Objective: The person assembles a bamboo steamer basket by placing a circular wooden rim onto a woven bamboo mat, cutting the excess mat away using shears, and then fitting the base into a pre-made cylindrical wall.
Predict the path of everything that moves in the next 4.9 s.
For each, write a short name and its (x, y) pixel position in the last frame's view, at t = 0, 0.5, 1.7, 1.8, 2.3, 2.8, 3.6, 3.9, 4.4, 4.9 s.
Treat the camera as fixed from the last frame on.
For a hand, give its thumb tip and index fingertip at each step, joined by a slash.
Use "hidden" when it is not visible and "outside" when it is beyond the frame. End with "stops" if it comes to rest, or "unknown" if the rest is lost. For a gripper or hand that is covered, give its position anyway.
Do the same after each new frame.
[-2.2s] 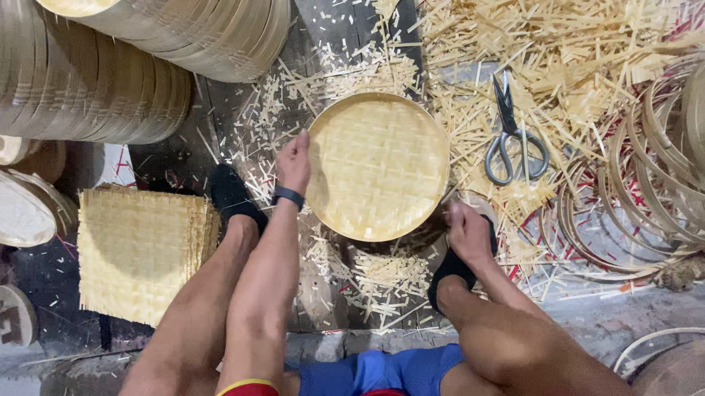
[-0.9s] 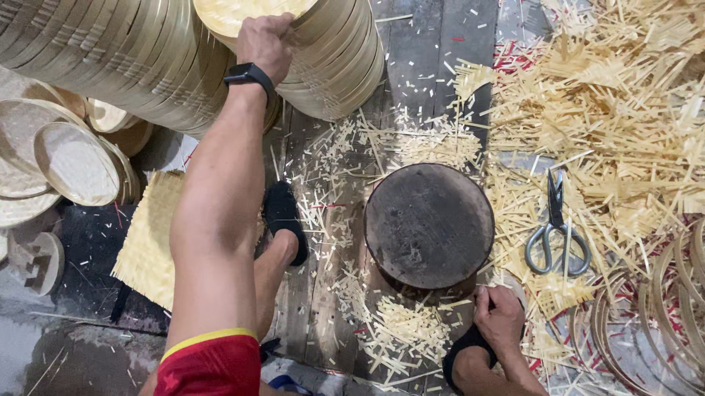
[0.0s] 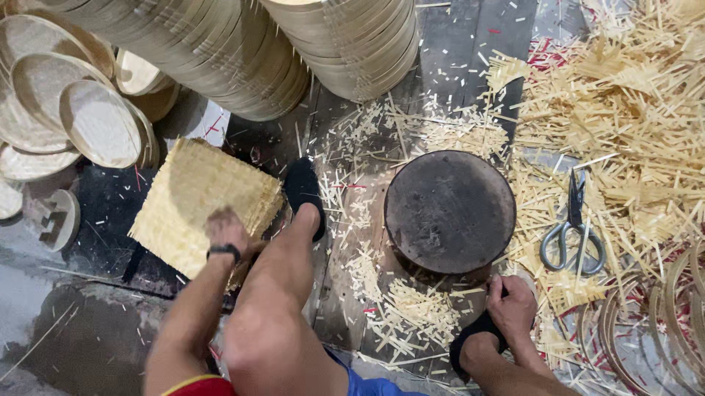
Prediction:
woven bamboo mat: (204, 209) (203, 215) (165, 200) (181, 196) (236, 139) (448, 213) (460, 199) (483, 214) (452, 211) (452, 213)
left hand: (256, 231)/(232, 204) (236, 242)/(225, 227) (149, 191)/(141, 197) (165, 186)/(159, 191) (179, 224)/(167, 220) (417, 266)/(414, 265) (404, 216)/(399, 213) (449, 253)/(453, 252) (390, 214)/(386, 204) (362, 204)/(358, 158)
right hand: (496, 277)/(499, 286) (500, 275)/(502, 282) (494, 271)/(496, 277) (494, 271)/(496, 278) (495, 271)/(499, 278) (512, 249)/(513, 246) (441, 245)/(451, 213) (443, 245)/(452, 214) (448, 250)/(459, 218) outside

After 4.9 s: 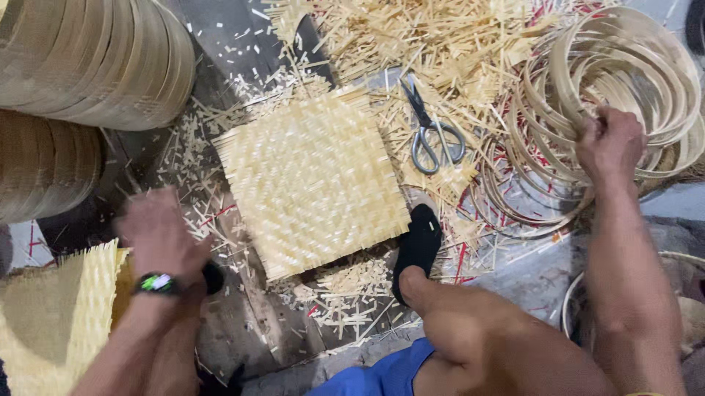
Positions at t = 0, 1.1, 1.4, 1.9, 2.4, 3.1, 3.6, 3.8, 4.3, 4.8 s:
thin bamboo hoop rim: hidden outside (550, 124) (319, 153) (296, 156) (306, 175) (307, 181) (308, 179) (314, 178) (318, 182)
left hand: (213, 232)/(170, 191) (162, 287)/(143, 285) (161, 188)/(183, 183) (166, 172)/(195, 181) (174, 186)/(191, 202) (240, 203)/(234, 199) (247, 209)/(242, 206) (249, 209)/(243, 205) (256, 208)/(249, 205) (258, 210)/(255, 209)
right hand: (586, 128)/(597, 116) (614, 180)/(606, 170) (519, 199)/(489, 185) (435, 69)/(413, 43) (405, 79)/(386, 107) (368, 149)/(365, 131) (364, 159)/(365, 151) (367, 157)/(367, 147) (372, 157)/(374, 149) (376, 160)/(379, 152)

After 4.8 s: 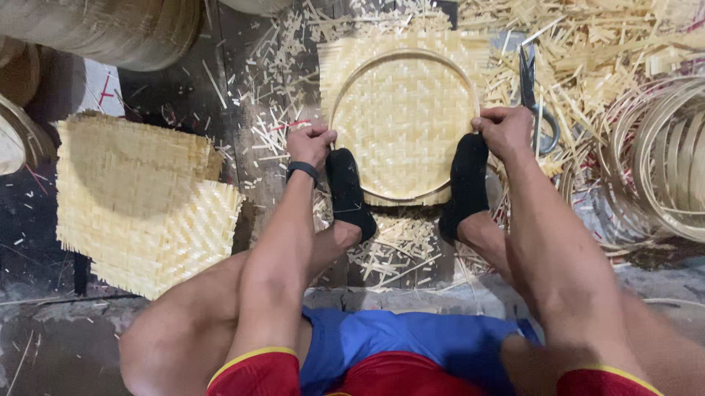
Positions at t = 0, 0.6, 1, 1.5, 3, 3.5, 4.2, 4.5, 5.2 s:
woven bamboo mat: (404, 119) (412, 112) (411, 117) (405, 122) (406, 133) (401, 128) (402, 129) (403, 120) (454, 93)
left hand: (333, 133)/(329, 132) (402, 49)/(401, 47) (402, 50)/(398, 52) (410, 49)/(401, 60) (347, 81)/(346, 99) (325, 88)/(326, 96) (333, 111)/(333, 112) (314, 108)/(328, 113) (382, 115)/(339, 113)
right hand: (476, 122)/(481, 115) (377, 194)/(373, 162) (378, 185)/(371, 164) (434, 50)/(445, 59) (358, 53)/(384, 70) (509, 71)/(500, 62) (464, 144)/(475, 135) (471, 118)/(473, 126) (504, 140)/(513, 134)

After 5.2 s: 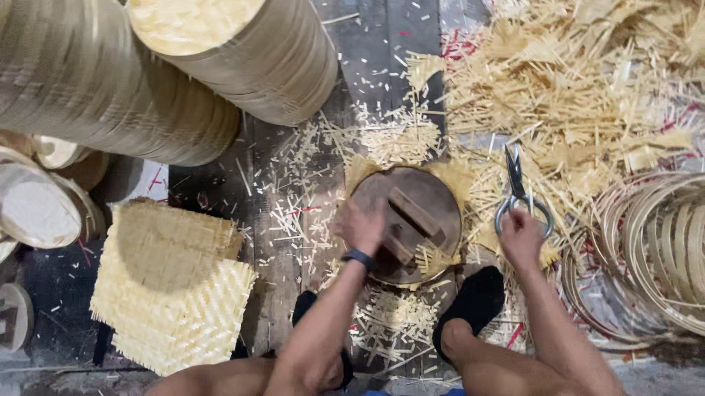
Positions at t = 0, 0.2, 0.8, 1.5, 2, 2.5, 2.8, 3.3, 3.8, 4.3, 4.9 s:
round dark wooden mould with handles: (404, 223) (395, 224) (387, 221) (387, 226) (394, 220) (395, 220) (397, 223) (399, 232) (398, 241) (394, 243) (388, 244)
woven bamboo mat: (449, 179) (441, 180) (443, 265) (409, 291) (443, 271) (445, 272) (440, 282) (413, 303) (388, 310) (374, 307) (329, 271)
thin bamboo hoop rim: hidden hidden hidden hidden hidden hidden hidden (399, 232) (398, 241) (394, 243) (388, 244)
large metal shears: (520, 196) (508, 197) (509, 216) (433, 223) (488, 250) (479, 230) (474, 219) (481, 217) (474, 218) (469, 220) (436, 209)
left hand: (385, 199)/(348, 196) (420, 204)/(370, 191) (410, 229)/(362, 184) (404, 256)/(389, 192) (420, 233)/(378, 185) (419, 238)/(380, 187) (419, 245)/(386, 189) (410, 263)/(400, 198) (419, 266)/(416, 210) (427, 244)/(421, 229) (427, 259)/(417, 245)
right hand: (505, 219)/(515, 214) (513, 227)/(535, 213) (500, 250)/(507, 245) (428, 228)/(435, 237) (478, 262)/(500, 260) (472, 239)/(489, 232) (474, 230)/(493, 229) (478, 232)/(501, 231) (473, 232)/(497, 223) (467, 234)/(490, 226) (452, 224)/(469, 208)

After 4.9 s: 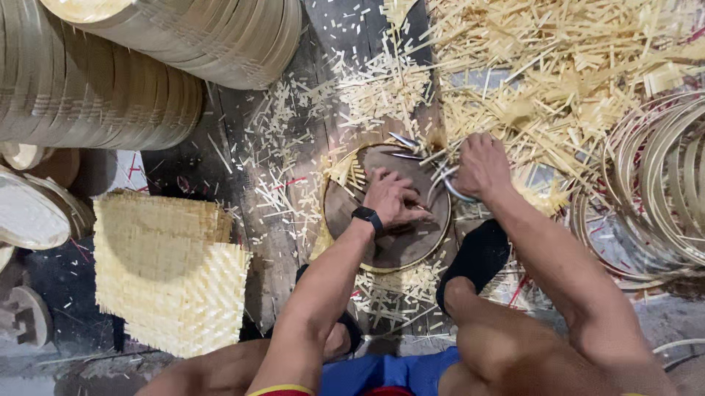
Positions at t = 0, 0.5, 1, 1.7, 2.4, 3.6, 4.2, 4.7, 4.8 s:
woven bamboo mat: (326, 240) (313, 229) (315, 192) (339, 146) (376, 130) (434, 150) hidden hidden hidden
large metal shears: (438, 162) (445, 163) (441, 160) (471, 177) (466, 170) (455, 167) stops
left hand: (429, 219)/(418, 204) (416, 207)/(377, 175) (412, 223)/(397, 173) (399, 230)/(416, 192) (391, 238)/(417, 214) (425, 194)/(360, 185) (430, 208)/(370, 181) (428, 226)/(378, 180) (427, 229)/(380, 180)
right hand: (458, 177)/(476, 157) (473, 174)/(487, 157) (469, 165)/(481, 162) (474, 177)/(490, 170) (475, 172)/(489, 169) (476, 168)/(482, 167) (487, 193)/(503, 176) (492, 180)/(498, 174) (490, 183)/(497, 176)

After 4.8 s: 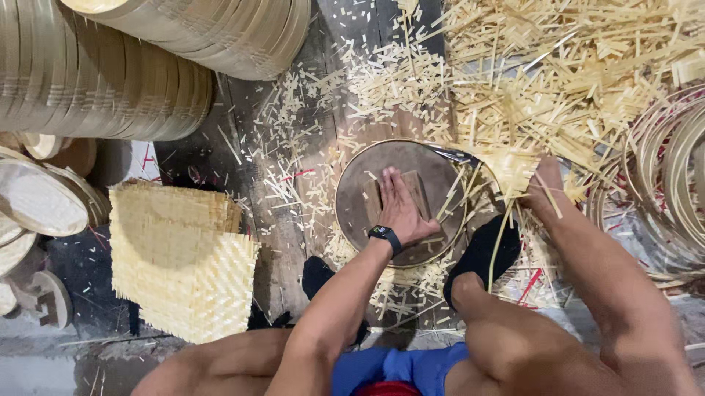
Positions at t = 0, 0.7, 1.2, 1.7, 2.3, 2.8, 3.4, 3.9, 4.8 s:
round dark wooden mould with handles: (401, 202) (405, 203) (405, 203) (406, 202) (399, 203) (403, 201) (401, 198) (402, 201) (406, 155)
thin bamboo hoop rim: (401, 202) (405, 203) (405, 203) (406, 202) (399, 203) (403, 201) (401, 198) (402, 201) (406, 155)
large metal shears: (471, 161) (578, 128) (569, 127) stops
left hand: (437, 221)/(390, 170) (426, 189)/(407, 168) (434, 144)/(421, 143) (395, 140)/(391, 132) (345, 178)/(340, 179) (349, 177)/(343, 177) (347, 174)/(341, 177) (346, 187)/(335, 193) (393, 220)/(393, 221)
right hand: (507, 175)/(515, 168) (557, 140)/(566, 142) (459, 196)/(465, 197) (462, 190)/(473, 187) (463, 178)/(464, 170) (472, 175)/(471, 170) (476, 170)/(473, 164) (472, 197)/(475, 198) (466, 178)/(470, 183)

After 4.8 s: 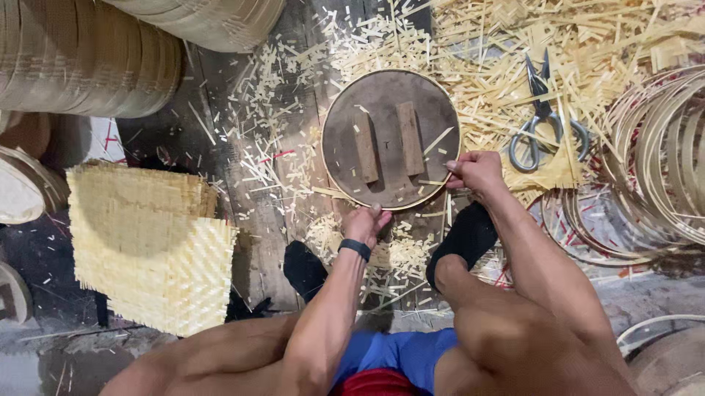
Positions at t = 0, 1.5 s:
round dark wooden mould with handles: (391, 140) (466, 191)
thin bamboo hoop rim: (391, 140) (353, 100)
left hand: (377, 206)/(377, 207) (296, 95)/(281, 69)
right hand: (450, 163)/(454, 169) (480, 169)/(456, 160)

